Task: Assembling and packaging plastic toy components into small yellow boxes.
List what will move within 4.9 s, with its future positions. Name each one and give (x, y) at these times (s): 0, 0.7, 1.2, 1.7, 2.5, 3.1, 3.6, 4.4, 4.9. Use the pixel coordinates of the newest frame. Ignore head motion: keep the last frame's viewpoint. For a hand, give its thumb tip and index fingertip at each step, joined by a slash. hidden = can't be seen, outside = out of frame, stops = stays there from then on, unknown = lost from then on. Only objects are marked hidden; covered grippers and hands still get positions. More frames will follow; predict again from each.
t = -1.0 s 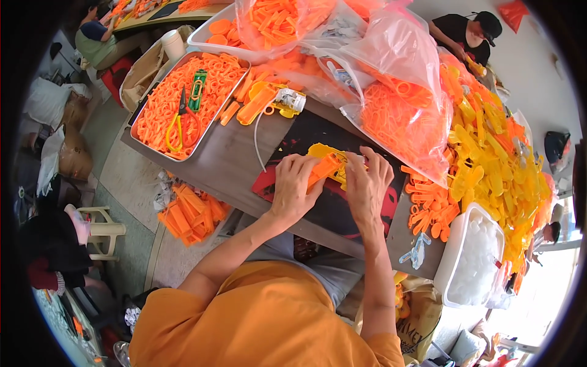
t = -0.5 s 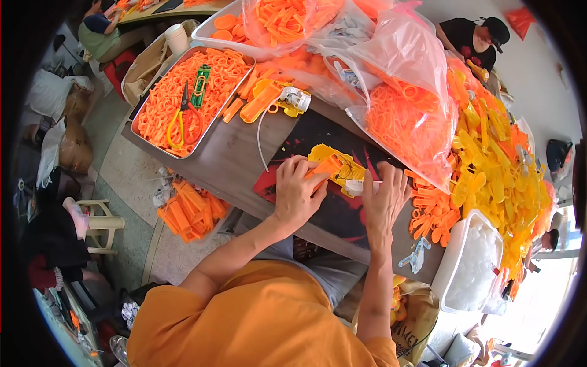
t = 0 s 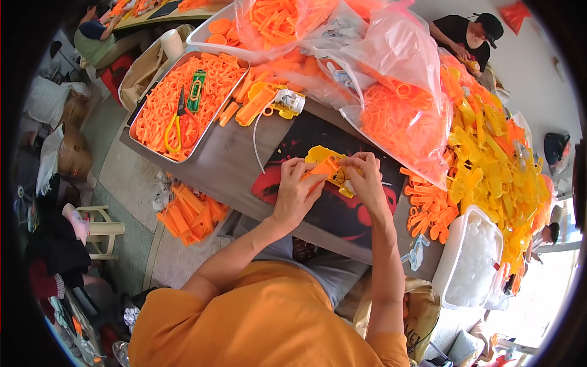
yellow toy gun shell with orange grip: (330, 168) (331, 168) (330, 169) (333, 171) (334, 188) (336, 185) (342, 183) (341, 177) (338, 175)
white toy motor mechanism with tube: (349, 186) (349, 191) (349, 191) (360, 177) (340, 171) (352, 172) (355, 170) (359, 164) (360, 168)
left hand: (319, 185)/(324, 174) (317, 180)/(321, 170) (317, 181)/(322, 171) (323, 179)/(327, 165) (332, 176)/(352, 161) (343, 180)/(362, 165) (346, 178)/(362, 158) (347, 168)/(367, 154) (348, 169)/(364, 158)
right hand: (348, 169)/(343, 162) (353, 189)/(353, 173) (357, 203)/(357, 183) (374, 180)/(370, 174) (363, 203)/(367, 203) (344, 192)/(345, 184) (347, 185)/(353, 183) (346, 188)/(379, 159) (347, 184)/(376, 158)

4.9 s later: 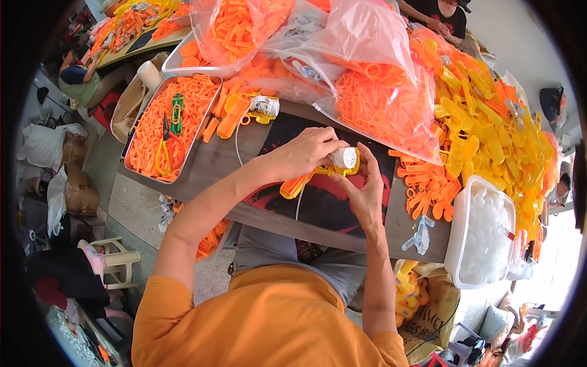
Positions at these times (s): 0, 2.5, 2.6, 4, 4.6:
yellow toy gun shell with orange grip: (323, 170) (334, 176) (333, 175) (329, 169) (322, 160)
white toy motor mechanism with tube: (343, 158) (351, 174) (351, 174) (337, 166) (338, 168)
left hand: (331, 162)/(346, 147) (328, 178)/(323, 170) (328, 178)/(323, 171) (331, 172)/(327, 162) (324, 183)/(329, 174)
right hand: (334, 176)/(359, 146) (328, 201)/(333, 189) (328, 201)/(333, 188) (344, 189)/(343, 169) (336, 181)/(343, 171)

